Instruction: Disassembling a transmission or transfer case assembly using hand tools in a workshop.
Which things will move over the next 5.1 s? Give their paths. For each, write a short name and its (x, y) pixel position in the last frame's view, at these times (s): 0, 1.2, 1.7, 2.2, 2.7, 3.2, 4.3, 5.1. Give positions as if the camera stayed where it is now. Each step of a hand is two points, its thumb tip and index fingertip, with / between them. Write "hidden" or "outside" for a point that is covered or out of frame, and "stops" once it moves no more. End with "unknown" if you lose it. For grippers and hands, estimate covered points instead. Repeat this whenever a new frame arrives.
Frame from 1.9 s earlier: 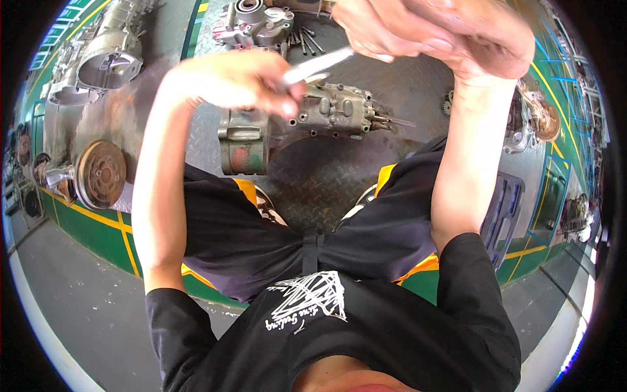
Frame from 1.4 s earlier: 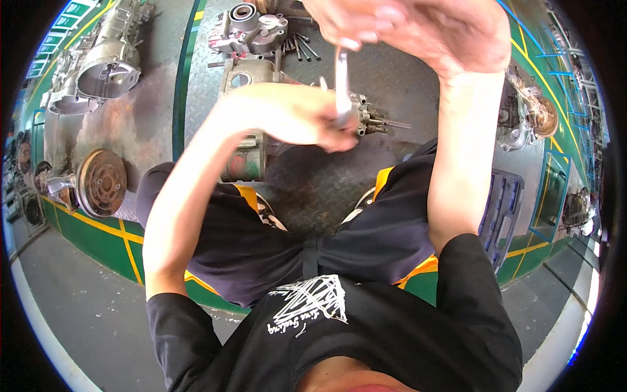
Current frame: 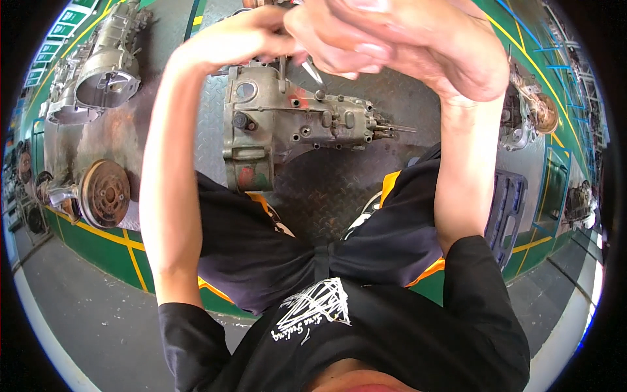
chrome speed brace socket wrench: (308, 65) (296, 65) (310, 116) (375, 84) (317, 66) (302, 99) (325, 95) (314, 79)
left hand: (303, 72)/(307, 64) (291, 100)/(284, 99) (312, 169)/(301, 154) (400, 121)/(389, 114) (308, 55)/(312, 51) (325, 144)/(325, 143) (371, 67)/(377, 58) (365, 39)/(355, 9)
right hand: outside/(338, 46) (338, 9)/(361, 50) (317, 11)/(314, 64) outside/(374, 45) outside/(352, 18) (345, 7)/(354, 57) (413, 54)/(382, 74) (394, 52)/(352, 90)

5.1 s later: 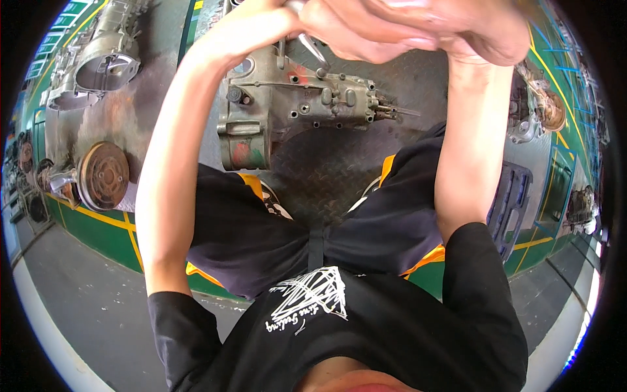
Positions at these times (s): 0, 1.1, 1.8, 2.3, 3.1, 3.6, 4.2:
chrome speed brace socket wrench: (307, 42) hidden (381, 73) (311, 65) (383, 103) (386, 83) (367, 76)
left hand: (366, 8)/outside (410, 63)/(408, 65) (421, 97)/(421, 96) (357, 26)/(362, 21) (413, 116)/(414, 112) (416, 105)/(413, 107) (378, 97)/(377, 105)
right hand: outside/(340, 39) (368, 77)/(309, 48) (315, 32)/(282, 24) outside/(252, 35) outside/(400, 39) (355, 19)/(355, 37) outside/(353, 6)

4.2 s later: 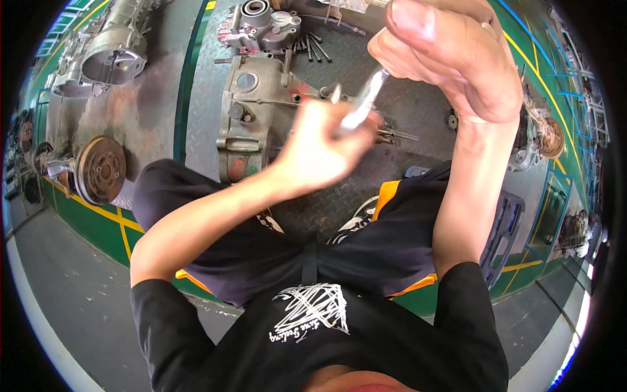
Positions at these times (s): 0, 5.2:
left hand: (370, 126)/(369, 133) (355, 124)/(355, 149)
right hand: (352, 31)/(350, 37) (582, 116)/(469, 83)

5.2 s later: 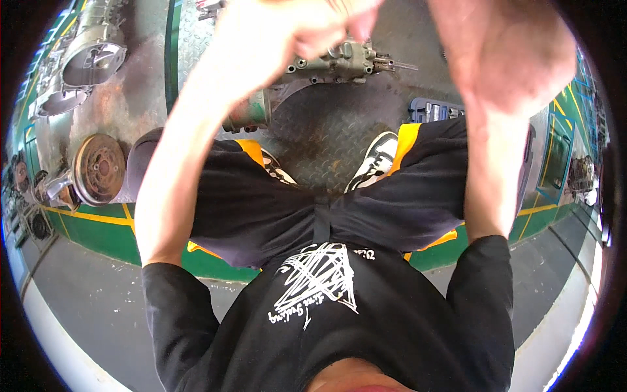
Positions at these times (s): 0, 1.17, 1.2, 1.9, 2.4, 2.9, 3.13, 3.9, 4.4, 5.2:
chrome speed brace socket wrench: hidden (370, 52) (371, 52) (419, 86) (426, 93) (431, 100) (433, 103) (436, 106) (438, 108) (358, 118)
left hand: outside/(380, 22) (391, 61)/(377, 69) (390, 62)/(377, 68) (437, 136)/(419, 138) (436, 46)/(436, 41) outside/(362, 3) (423, 115)/(431, 96) (401, 133)/(395, 112) (418, 98)/(413, 80) (335, 94)/(332, 93)

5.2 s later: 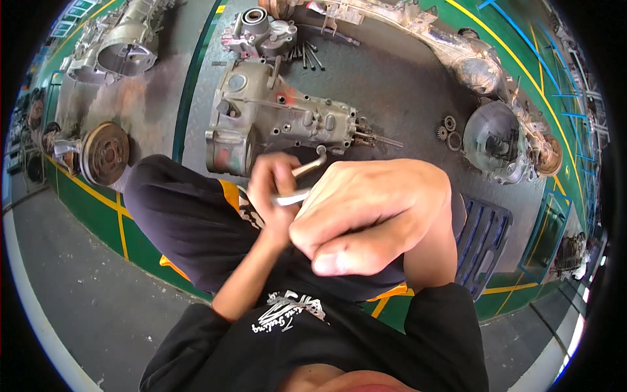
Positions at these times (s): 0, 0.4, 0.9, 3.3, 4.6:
chrome speed brace socket wrench: (289, 198) (323, 156) hidden hidden hidden
left hand: (294, 168)/(296, 164) (373, 197)/(372, 202) (372, 147)/(368, 145) (347, 181)/(346, 170) (284, 131)/(285, 120)
right hand: (321, 271)/(345, 255) (330, 258)/(349, 251) (291, 244)/(317, 235) (297, 223)/(308, 224) (282, 222)/(308, 232)

